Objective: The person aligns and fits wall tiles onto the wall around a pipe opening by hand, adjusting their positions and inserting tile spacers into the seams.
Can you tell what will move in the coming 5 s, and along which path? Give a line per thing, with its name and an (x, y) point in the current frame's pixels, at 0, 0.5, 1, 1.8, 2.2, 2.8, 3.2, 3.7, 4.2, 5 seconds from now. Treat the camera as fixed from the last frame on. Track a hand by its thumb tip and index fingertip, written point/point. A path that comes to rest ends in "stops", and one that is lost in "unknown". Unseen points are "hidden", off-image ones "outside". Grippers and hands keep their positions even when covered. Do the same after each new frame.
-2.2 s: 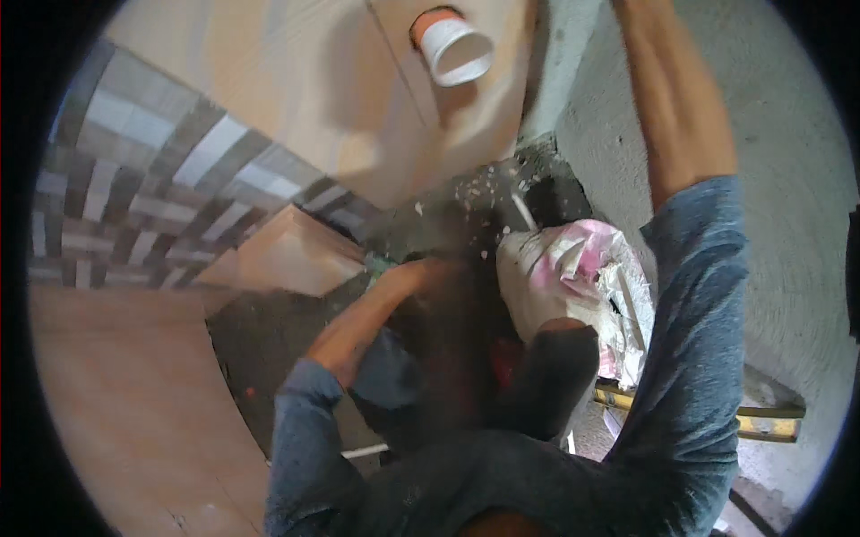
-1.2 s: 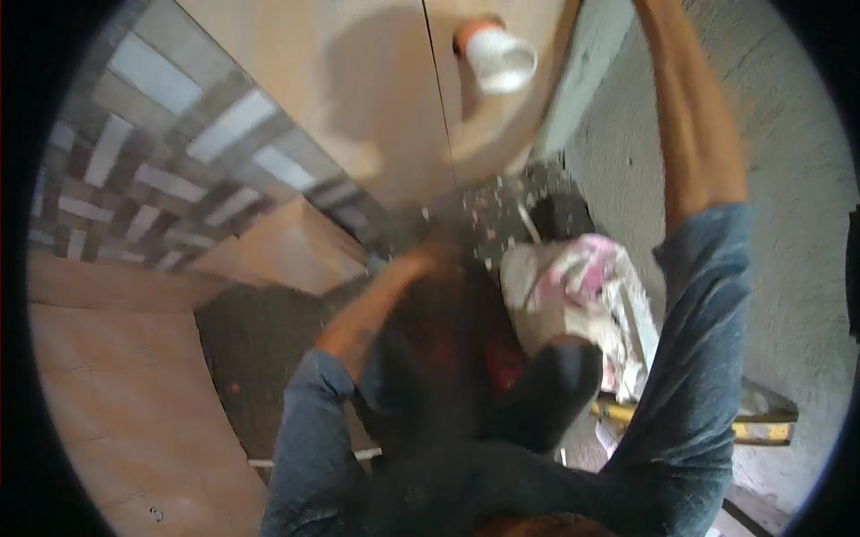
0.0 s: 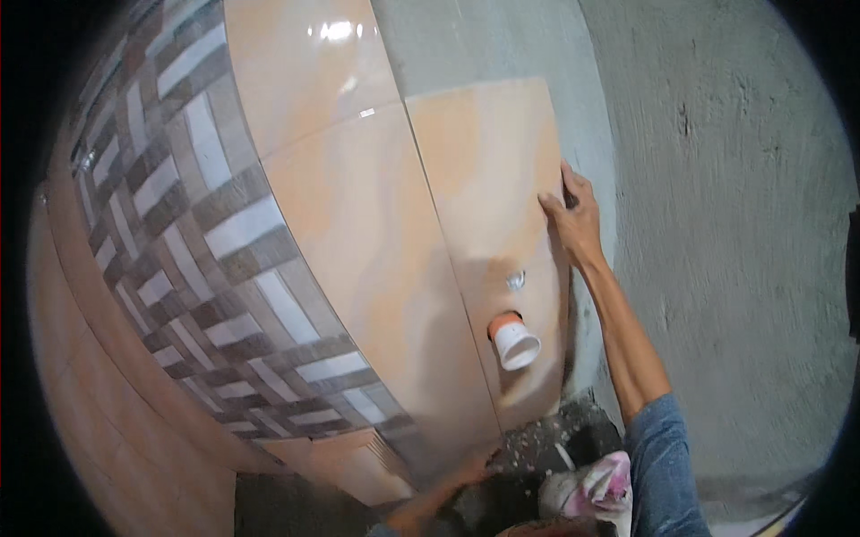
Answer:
peach ceramic wall tile with wavy pattern: (494, 195) (492, 180) (485, 178) (489, 187) (490, 189) (488, 185) (485, 186) (483, 183) (487, 188) (495, 183)
left hand: (498, 469)/(498, 443) (491, 443)/(485, 428) (459, 291)/(445, 284) (455, 294)/(448, 284) (417, 171)/(398, 139) (403, 108)/(399, 91) (395, 111)/(396, 84) (389, 108)/(389, 92) (388, 104)/(390, 88) (405, 138)/(385, 96)
right hand: (541, 194)/(560, 162) (540, 193)/(561, 160) (542, 194)/(562, 161) (544, 200)/(559, 164) (548, 201)/(562, 165) (560, 243)/(569, 221) (562, 254)/(568, 242) (565, 256)/(566, 245) (554, 86)/(556, 70) (546, 99)/(549, 90)

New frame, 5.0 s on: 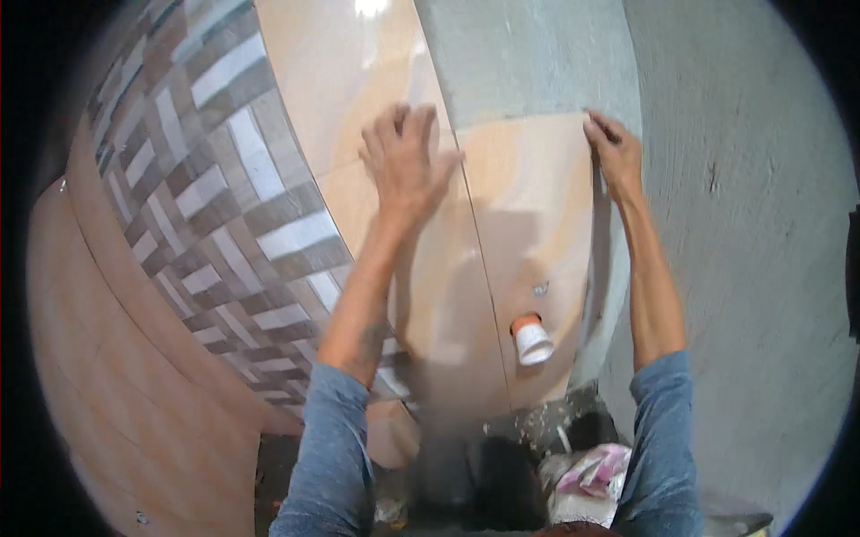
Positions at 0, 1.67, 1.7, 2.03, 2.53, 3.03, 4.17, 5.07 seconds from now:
peach ceramic wall tile with wavy pattern: (531, 204) (524, 225) (525, 227) (536, 238) (537, 237) (531, 244) (495, 264) (457, 416)
right hand: (586, 124)/(590, 112) (585, 197)/(586, 194) (585, 194)/(586, 192) (588, 193)/(591, 194) (590, 194)/(592, 195) (586, 192)/(587, 194) (602, 252)/(599, 248) (560, 511)/(566, 514)

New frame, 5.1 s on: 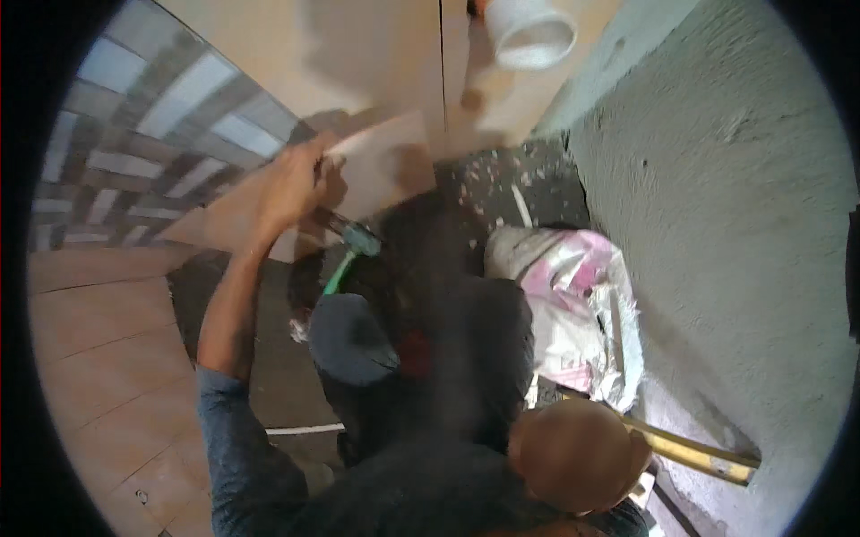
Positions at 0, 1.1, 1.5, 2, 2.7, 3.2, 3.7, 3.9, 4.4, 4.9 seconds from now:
peach ceramic wall tile with wavy pattern: (370, 172) (384, 159) (387, 161) (388, 154) (378, 160) stops
small tile chip spacer: hidden hidden hidden (486, 164) hidden hidden (486, 192) (489, 191) (486, 202) (524, 125)
left hand: (333, 163)/(328, 153) (343, 154)/(348, 126) (340, 154)/(346, 125) (349, 150)/(350, 124) (455, 282)/(460, 267) (456, 284)/(463, 270) (455, 292)/(462, 275) (450, 290)/(459, 272) (450, 286)/(458, 269) (379, 54)/(390, 27)
right hand: (556, 372)/(562, 373) (477, 194)/(472, 181) (476, 193)/(471, 186) (483, 168)/(483, 173) (480, 208)/(475, 201) (474, 205)/(469, 198) (488, 202)/(486, 194) (488, 202)/(486, 194) (486, 209)/(485, 209) (519, 130)/(519, 128)

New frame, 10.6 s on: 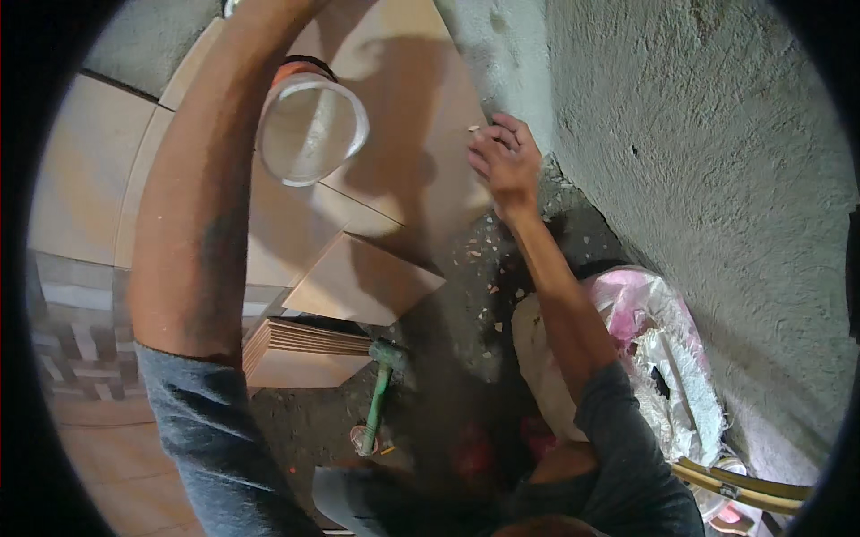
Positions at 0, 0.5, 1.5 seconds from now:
small tile chip spacer: (473, 129) (483, 129) (492, 120)
left hand: outside (168, 155)/(137, 163) (316, 167)/(230, 152)
right hand: (478, 131)/(491, 118) (494, 122)/(493, 112) (496, 136)/(507, 119)

